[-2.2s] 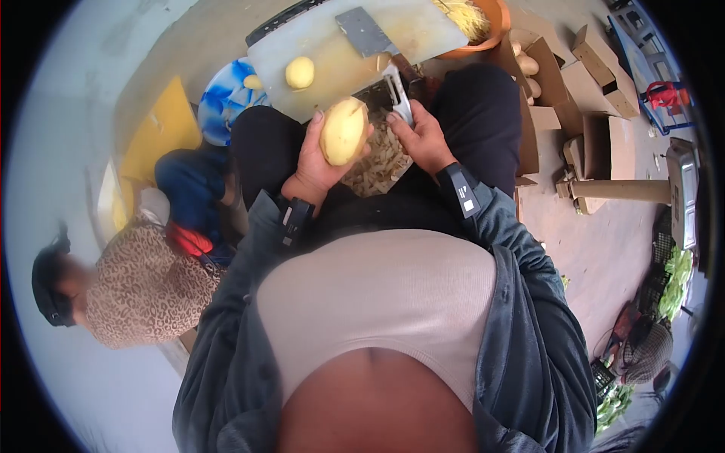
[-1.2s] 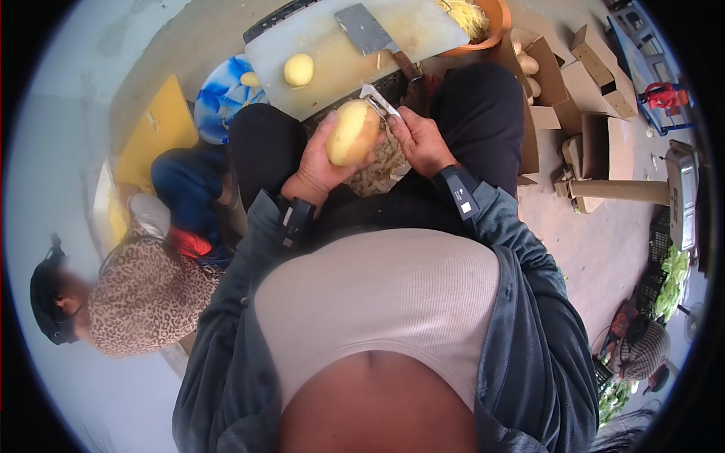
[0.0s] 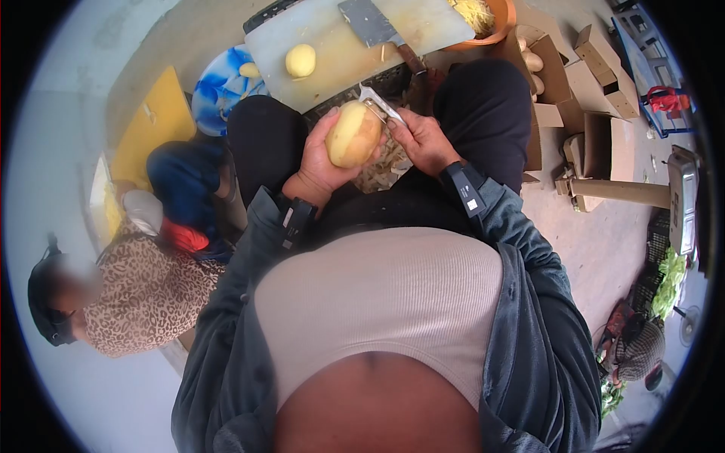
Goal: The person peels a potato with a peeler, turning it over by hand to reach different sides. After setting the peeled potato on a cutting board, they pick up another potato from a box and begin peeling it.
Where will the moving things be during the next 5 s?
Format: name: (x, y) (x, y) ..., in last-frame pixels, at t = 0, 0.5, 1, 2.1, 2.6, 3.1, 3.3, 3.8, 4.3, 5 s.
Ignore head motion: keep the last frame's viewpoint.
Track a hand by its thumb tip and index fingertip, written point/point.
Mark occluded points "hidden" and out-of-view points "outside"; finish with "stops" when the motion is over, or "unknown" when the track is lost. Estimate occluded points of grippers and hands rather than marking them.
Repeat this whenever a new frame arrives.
large partly peeled potato: (353, 134) (360, 139) (351, 133) (341, 121) (358, 128) (351, 124) (354, 125) (357, 130) (353, 133) (344, 122)
metal vegetable peeler: (382, 104) (383, 104) (374, 118) (355, 153) (394, 95) (381, 96) (382, 96) (382, 98) (372, 117) (351, 154)
left hand: (333, 109)/(367, 111) (343, 113)/(375, 117) (333, 107)/(358, 108) (318, 105)/(350, 101) (342, 107)/(363, 105) (323, 101)/(359, 100) (329, 101)/(363, 101) (336, 105)/(366, 107) (333, 106)/(359, 107) (320, 104)/(353, 101)
right hand: (391, 125)/(393, 130) (394, 125)/(393, 128) (385, 135)/(390, 137) (369, 167)/(367, 160) (374, 131)/(386, 114) (391, 117)/(395, 119) (392, 116)/(398, 120) (392, 117)/(397, 123) (383, 133)/(387, 136) (368, 168)/(368, 160)

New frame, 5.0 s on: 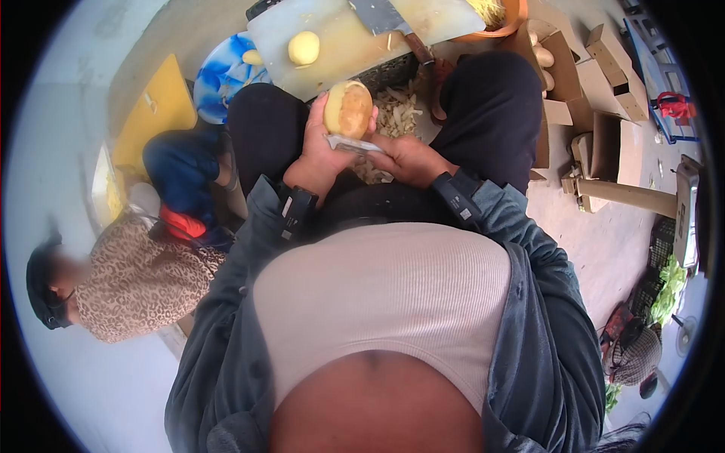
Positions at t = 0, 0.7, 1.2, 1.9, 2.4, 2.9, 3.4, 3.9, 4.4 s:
large partly peeled potato: (348, 111) (356, 111) (360, 115) (353, 115) (346, 108) (367, 115) (355, 110) (362, 115) (357, 121)
metal vegetable peeler: (353, 144) (403, 84) (387, 87) (356, 135) (376, 111) (397, 88) (395, 84) (387, 87) (374, 109)
left hand: (323, 92)/(357, 89) (334, 88)/(365, 87) (339, 91)/(366, 93) (334, 94)/(360, 94) (322, 89)/(351, 86) (354, 97)/(373, 94) (327, 88)/(357, 88) (339, 89)/(364, 94) (339, 93)/(361, 98)
right hand: (371, 158)/(371, 150) (392, 110)/(408, 101) (399, 104)/(403, 110) (374, 145)/(381, 141) (376, 137)/(381, 134) (383, 124)/(395, 108) (398, 109)/(405, 108) (398, 107)/(405, 112) (388, 128)/(394, 128)

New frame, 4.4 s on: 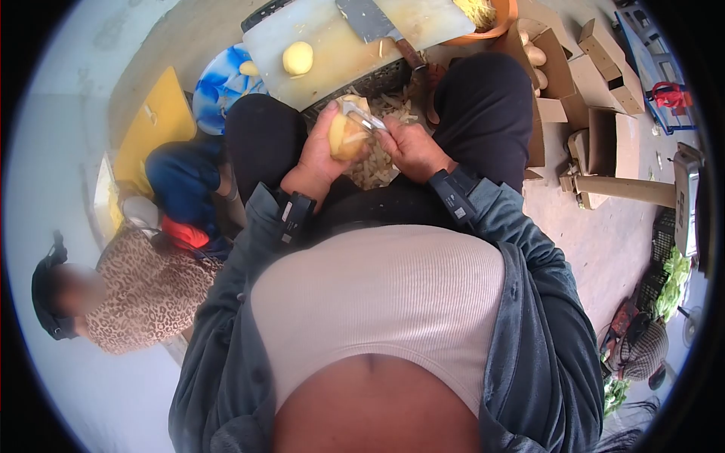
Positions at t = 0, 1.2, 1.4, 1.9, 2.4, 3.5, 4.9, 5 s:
metal vegetable peeler: (365, 117) (385, 92) (385, 96) (371, 98) (356, 132) (376, 97) (348, 147) (348, 148)
left hand: (331, 102)/(352, 106) (340, 101)/(356, 96) (331, 99)/(349, 95) (331, 98)/(350, 98) (315, 99)/(340, 99) (334, 99)/(362, 106) (324, 106)/(348, 107) (324, 106)/(349, 108)
right hand: (379, 134)/(385, 134) (367, 130)/(383, 114) (377, 132)/(390, 117) (385, 116)/(391, 118) (373, 147)/(377, 151) (387, 116)/(392, 119) (365, 159)/(370, 147) (364, 160)/(369, 149)

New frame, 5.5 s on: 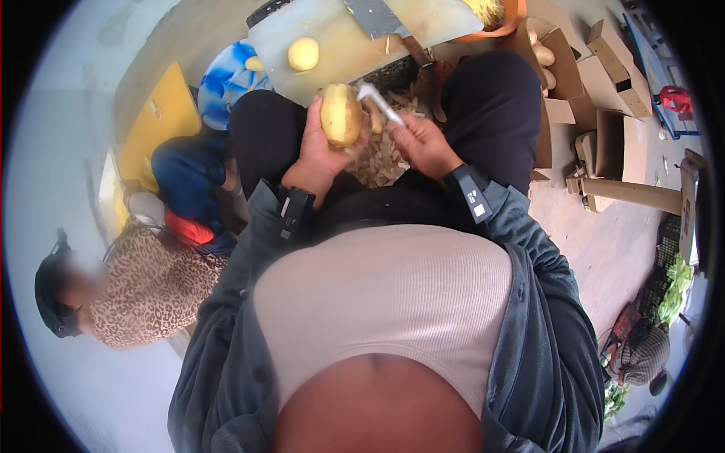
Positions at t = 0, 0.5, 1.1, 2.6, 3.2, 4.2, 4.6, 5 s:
large partly peeled potato: (341, 116) (354, 118) (365, 126) (360, 131) (364, 134) (346, 115) (350, 116) (357, 121)
metal vegetable peeler: (382, 105) (385, 93) (382, 95) (380, 115) (375, 111) (353, 150) (393, 87) (377, 96)
left hand: (315, 97)/(347, 97) (328, 94)/(364, 97) (346, 101)/(372, 108) (345, 104)/(372, 109) (347, 106)/(368, 111) (320, 101)/(353, 98) (328, 95)/(354, 94) (331, 96)/(361, 99)
right hand: (386, 131)/(384, 137) (397, 114)/(403, 112) (394, 111)/(402, 119) (392, 129)/(397, 133) (387, 128)/(395, 129) (369, 162)/(370, 155) (398, 110)/(394, 120) (392, 116)/(399, 119)

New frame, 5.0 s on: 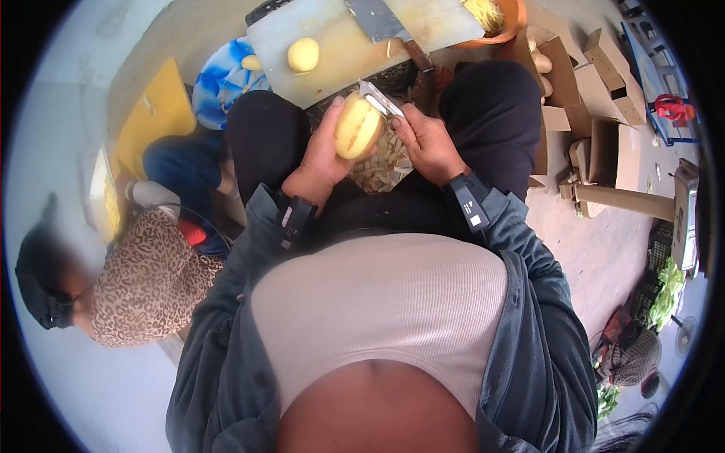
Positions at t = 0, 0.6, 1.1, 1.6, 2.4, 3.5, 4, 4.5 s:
large partly peeled potato: (359, 126) (357, 128) (347, 118) (367, 126) (361, 125) (363, 132) (362, 136) (367, 139)
metal vegetable peeler: (382, 101) (363, 130) (360, 139) (397, 95) (389, 101) (387, 104) (387, 111) (387, 110)
left hand: (334, 99)/(363, 103) (336, 104)/(359, 109) (322, 98)/(350, 97) (358, 109)/(375, 104) (333, 99)/(367, 101) (346, 106)/(367, 106) (345, 108)/(365, 109) (352, 109)/(372, 112)
right hand: (396, 122)/(403, 124) (380, 144)/(391, 145) (377, 158)/(379, 155) (383, 137)/(398, 116) (397, 122)/(400, 123) (397, 124)/(396, 128) (397, 133)/(398, 136) (398, 131)/(395, 132)

